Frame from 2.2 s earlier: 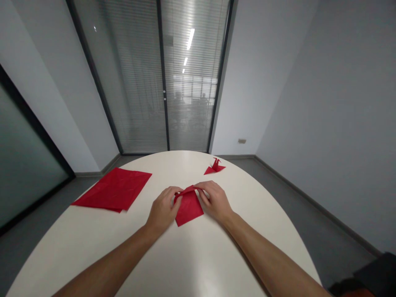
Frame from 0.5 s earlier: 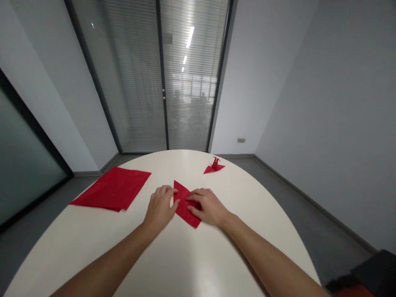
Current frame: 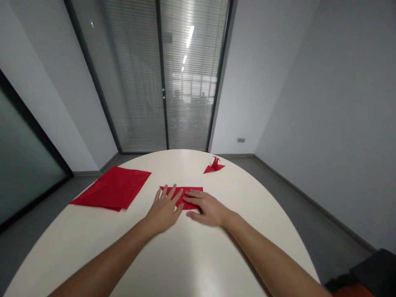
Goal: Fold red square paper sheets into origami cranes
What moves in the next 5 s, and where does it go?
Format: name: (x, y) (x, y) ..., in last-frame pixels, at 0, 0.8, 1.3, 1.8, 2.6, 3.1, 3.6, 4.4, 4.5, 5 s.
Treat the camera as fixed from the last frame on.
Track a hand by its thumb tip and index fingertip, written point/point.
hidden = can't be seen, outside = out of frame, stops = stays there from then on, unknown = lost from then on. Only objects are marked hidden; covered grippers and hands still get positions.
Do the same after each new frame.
left hand: (181, 204)/(182, 190) (178, 203)/(173, 188) (178, 205)/(183, 194) (182, 208)/(188, 198) (184, 209)/(191, 203) (184, 208)/(190, 201) (183, 208)/(190, 202) (181, 206)/(185, 193) stops
right hand: (188, 215)/(183, 199) (193, 212)/(187, 200) (191, 206)/(190, 197) (196, 199)/(189, 189) (189, 212)/(186, 193) (186, 214)/(188, 191) (195, 200)/(196, 185) (189, 212)/(188, 189) (189, 211)/(188, 188) (193, 204)/(190, 187)

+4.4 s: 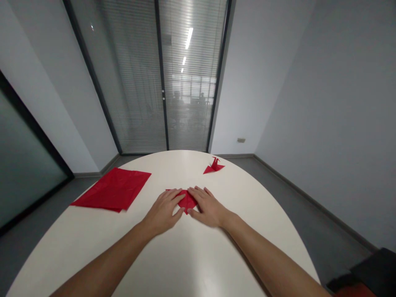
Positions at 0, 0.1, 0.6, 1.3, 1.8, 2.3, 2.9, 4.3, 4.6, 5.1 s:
left hand: (181, 207)/(185, 194) (182, 207)/(184, 193) (183, 208)/(183, 194) (181, 203)/(179, 191) (174, 198)/(177, 189) (174, 198)/(177, 191) (174, 201)/(184, 195) (181, 202)/(180, 201) (176, 197)/(179, 196) (175, 193)/(175, 185)
right hand: (188, 212)/(188, 190) (189, 212)/(188, 188) (192, 204)/(189, 188) (191, 209)/(186, 189) (192, 208)/(187, 188) (191, 205)/(188, 198) (198, 202)/(189, 201) (196, 197)/(191, 196) (196, 195)/(189, 190) (196, 202)/(190, 181)

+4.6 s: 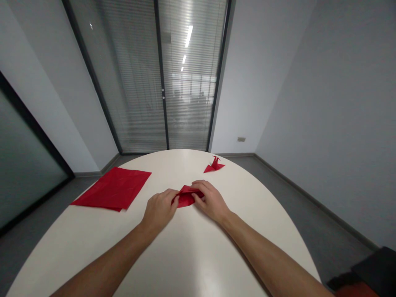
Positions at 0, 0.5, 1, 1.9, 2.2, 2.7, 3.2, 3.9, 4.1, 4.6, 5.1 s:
left hand: (177, 196)/(180, 195) (175, 193)/(175, 184) (171, 195)/(175, 192) (184, 211)/(192, 199) (186, 214)/(193, 199) (184, 210)/(187, 194) (183, 214)/(192, 200) (187, 211)/(187, 194) (187, 210)/(185, 193) (186, 211)/(190, 200) (185, 210)/(187, 197)
right hand: (196, 194)/(189, 189) (196, 201)/(190, 180) (197, 205)/(185, 194) (197, 205)/(187, 190) (196, 206)/(188, 190) (194, 208)/(188, 191) (194, 205)/(188, 190) (192, 208)/(187, 191) (191, 208)/(187, 191) (192, 202)/(193, 186) (190, 205)/(186, 189)

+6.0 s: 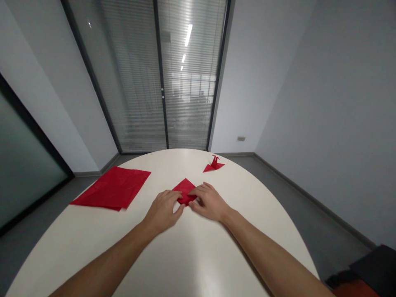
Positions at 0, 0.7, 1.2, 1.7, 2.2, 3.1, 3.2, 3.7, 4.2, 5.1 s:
partly folded red paper: (185, 192) (186, 196) (186, 196) (187, 199) stops
left hand: (182, 204)/(184, 199) (179, 200)/(182, 200) (177, 200)/(184, 197) (181, 202)/(183, 197) (184, 207)/(185, 197) (185, 213)/(187, 196) (185, 213)/(187, 196) (184, 214)/(194, 204) (183, 214)/(193, 205) (186, 214)/(189, 205)
right hand: (192, 204)/(189, 197) (194, 197)/(190, 196) (197, 197)/(191, 197) (192, 205)/(195, 212) (195, 200)/(188, 196) (198, 193)/(193, 190) (197, 194)/(193, 190) (202, 193)/(192, 189) (206, 196)/(192, 189) (202, 199)/(192, 196)

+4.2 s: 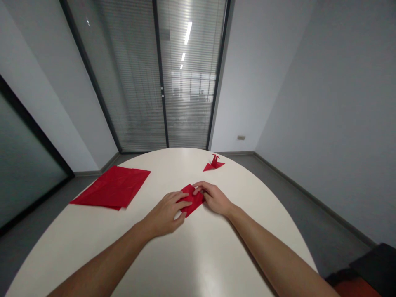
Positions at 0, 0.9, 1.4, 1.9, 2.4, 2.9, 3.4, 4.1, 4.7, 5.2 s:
left hand: (183, 213)/(194, 203) (186, 212)/(189, 204) (183, 208)/(190, 200) (185, 209)/(193, 200) (185, 211)/(193, 203) (186, 216)/(194, 209) (186, 216)/(194, 217) (188, 216)/(193, 218) (181, 201)/(188, 187) (182, 202)/(186, 186)
right hand: (206, 195)/(193, 188) (202, 198)/(193, 195) (196, 196)/(193, 193) (197, 194)/(191, 193) (194, 197)/(187, 195) (197, 194)/(189, 192) (196, 194)/(190, 192) (195, 196)/(190, 191) (194, 199)/(188, 187) (192, 198)/(189, 193)

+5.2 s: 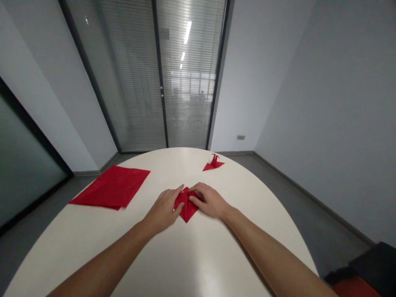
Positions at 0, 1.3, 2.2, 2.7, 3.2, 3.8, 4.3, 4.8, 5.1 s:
left hand: (181, 202)/(185, 186) (177, 204)/(184, 198) (176, 195)/(176, 197) (176, 196)/(176, 197) (176, 196)/(176, 196) (174, 197)/(177, 191) (176, 192)/(178, 193) (177, 193)/(180, 190) (176, 196)/(181, 195)
right hand: (191, 198)/(189, 193) (199, 206)/(188, 197) (198, 196)/(195, 192) (195, 192)/(194, 192) (193, 194)/(195, 192) (195, 197)/(191, 193) (195, 193)/(193, 189) (196, 193)/(193, 183) (193, 195)/(190, 179)

